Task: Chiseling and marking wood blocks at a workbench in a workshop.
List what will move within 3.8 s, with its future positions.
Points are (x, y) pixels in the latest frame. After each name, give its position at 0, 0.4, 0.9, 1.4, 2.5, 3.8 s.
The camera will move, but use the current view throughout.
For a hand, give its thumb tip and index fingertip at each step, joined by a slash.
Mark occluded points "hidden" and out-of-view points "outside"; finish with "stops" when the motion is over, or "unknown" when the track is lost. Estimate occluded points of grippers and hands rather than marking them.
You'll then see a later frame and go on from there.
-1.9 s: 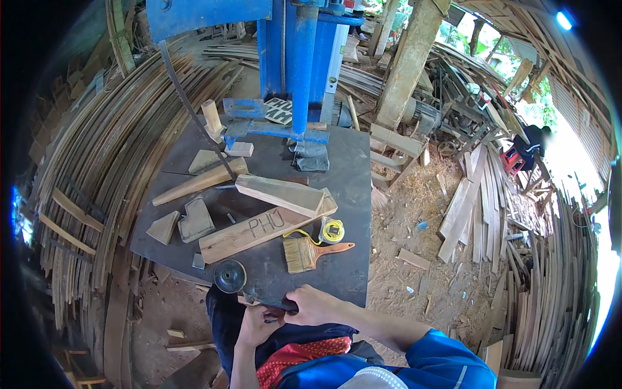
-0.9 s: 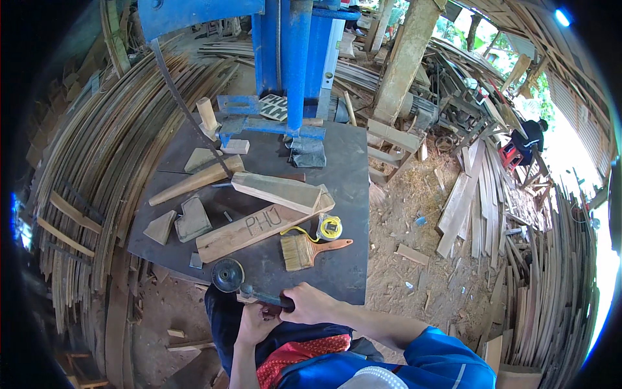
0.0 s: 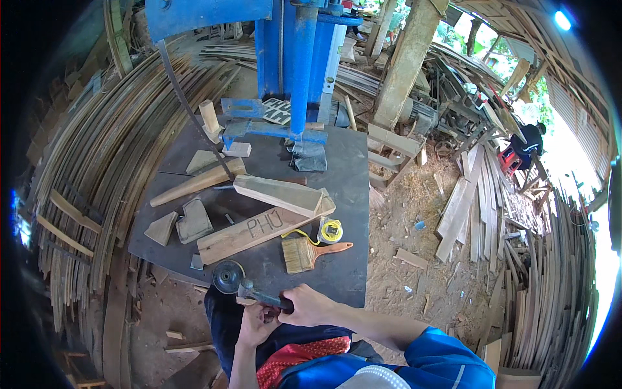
hammer with dark handle: (269, 300) (270, 298) (275, 297) (278, 286) (275, 285) (292, 249)
left hand: (282, 319)/(279, 307) (280, 319)/(277, 308) (281, 319)/(275, 311) (281, 313)/(278, 305) (281, 310)/(277, 302) (242, 295)/(246, 287)
right hand: (282, 315)/(287, 305) (282, 316)/(286, 306) (285, 314)/(290, 304) (282, 306)/(289, 300) (277, 301)/(284, 296) (288, 260)/(291, 262)

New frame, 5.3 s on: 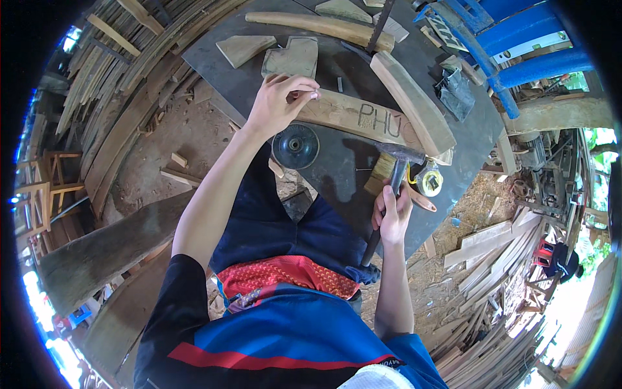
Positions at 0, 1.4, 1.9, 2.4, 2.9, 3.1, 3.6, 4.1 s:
hammer with dark handle: (396, 182) (375, 140) (364, 116) (363, 109) (363, 105) (353, 118) (357, 108) (357, 109)
left hand: (313, 93)/(314, 87) (319, 101)/(317, 95) stops
right hand: (386, 185)/(385, 183) (369, 151)/(376, 160) (362, 129)/(374, 145) (361, 123)/(373, 139) (361, 120)/(372, 135) (354, 127)/(368, 142) (352, 119)/(365, 132) (355, 123)/(366, 133)

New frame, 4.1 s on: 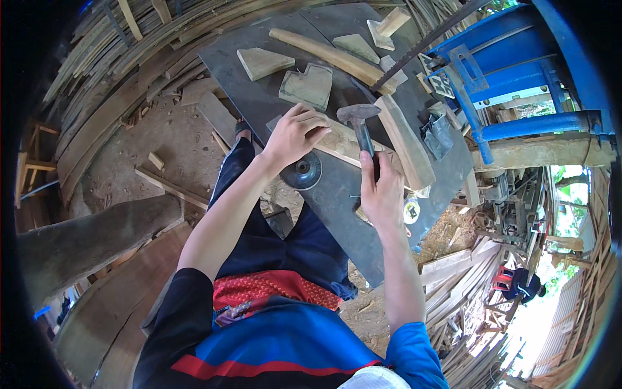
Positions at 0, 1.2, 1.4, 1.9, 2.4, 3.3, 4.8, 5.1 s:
hammer with dark handle: (365, 143) (351, 162) (355, 165) (359, 171) (359, 170) (360, 148) (368, 137) (358, 146)
small steel nail: (329, 128) hidden hidden (313, 113) (313, 114) (328, 128) (321, 126) (321, 126)
left hand: (326, 131)/(326, 125) (311, 121)/(314, 121) (316, 119)/(318, 118) (324, 124)/(327, 123) (325, 124)/(329, 124) (324, 131)/(325, 124) (307, 107)/(305, 105) (308, 107)/(308, 104)
right hand: (363, 155)/(369, 165) (353, 172)/(353, 176) (355, 173)/(359, 182) (359, 181)/(358, 192) (359, 181)/(357, 192) (360, 160)/(366, 172) (364, 149)/(371, 161) (360, 154)/(368, 167)

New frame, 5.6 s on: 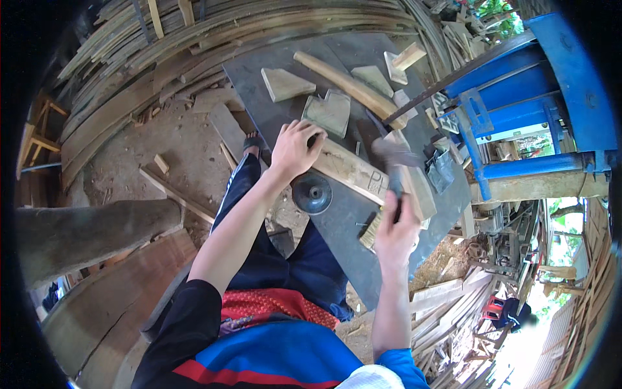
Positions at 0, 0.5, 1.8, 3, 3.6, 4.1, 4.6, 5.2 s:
hammer with dark handle: (395, 182) (393, 192) (384, 187) (388, 179) (369, 178) (364, 179) (391, 175) (362, 177)
right hand: (389, 194)/(388, 202) (379, 196)/(381, 206) (377, 198)/(379, 204) (372, 195)/(377, 206) (370, 187)/(374, 195) (361, 188)/(370, 196) (374, 187)/(380, 195) (360, 187)/(368, 199)

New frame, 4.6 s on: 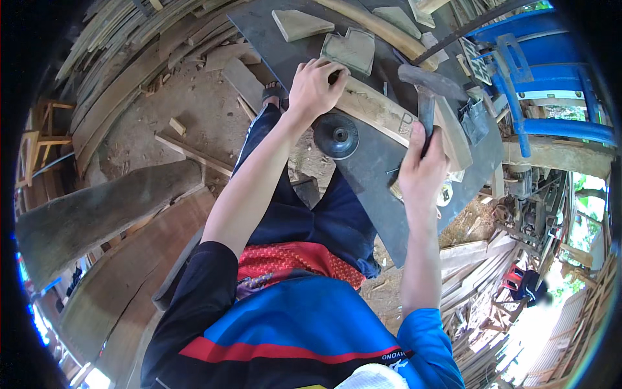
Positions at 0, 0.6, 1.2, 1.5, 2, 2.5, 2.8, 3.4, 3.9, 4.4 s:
hammer with dark handle: (426, 115) (394, 116) (443, 163) (437, 210) (426, 204) (420, 204) (416, 203) (416, 202) (414, 203) (435, 183)
small steel nail: (393, 171) (393, 171) (393, 171) (393, 171) (390, 171) (376, 148) (360, 106) (357, 103) (362, 106) (365, 112)
left hand: (347, 76)/(347, 73) (345, 75)/(344, 72) (340, 69)/(340, 65) (386, 163)/(386, 157) (383, 175)/(379, 172) (364, 149)/(363, 144) (354, 105)/(353, 100) (357, 106)/(360, 103) (357, 109)/(366, 92) (362, 116)/(365, 109)
right hand: (408, 125)/(414, 136) (392, 126)/(400, 141) (434, 168)/(424, 178) (434, 212)/(421, 225) (417, 207)/(411, 215) (412, 208)/(404, 219) (406, 208)/(401, 218) (409, 209)/(399, 214) (411, 210)/(398, 216) (430, 185)/(423, 186)

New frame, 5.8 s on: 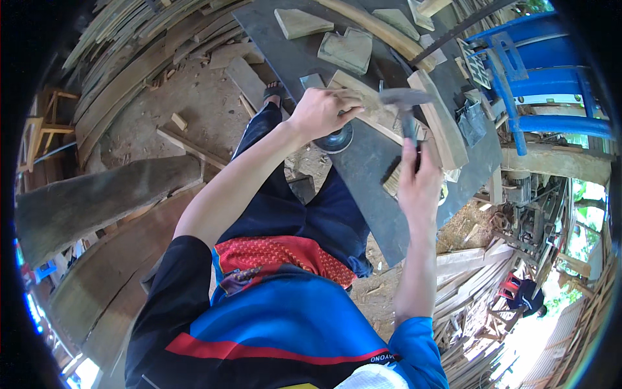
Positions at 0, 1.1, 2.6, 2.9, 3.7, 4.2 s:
hammer with dark handle: (409, 127) (385, 134) (383, 136) (374, 138) (396, 137) (409, 162)
left hand: (360, 111)/(359, 104) (354, 66)/(347, 66) stops
right hand: (404, 144)/(407, 156) (382, 144)/(392, 155) (380, 153)/(390, 165) (378, 148)/(389, 151) (383, 151)/(392, 155) (402, 160)/(407, 163)

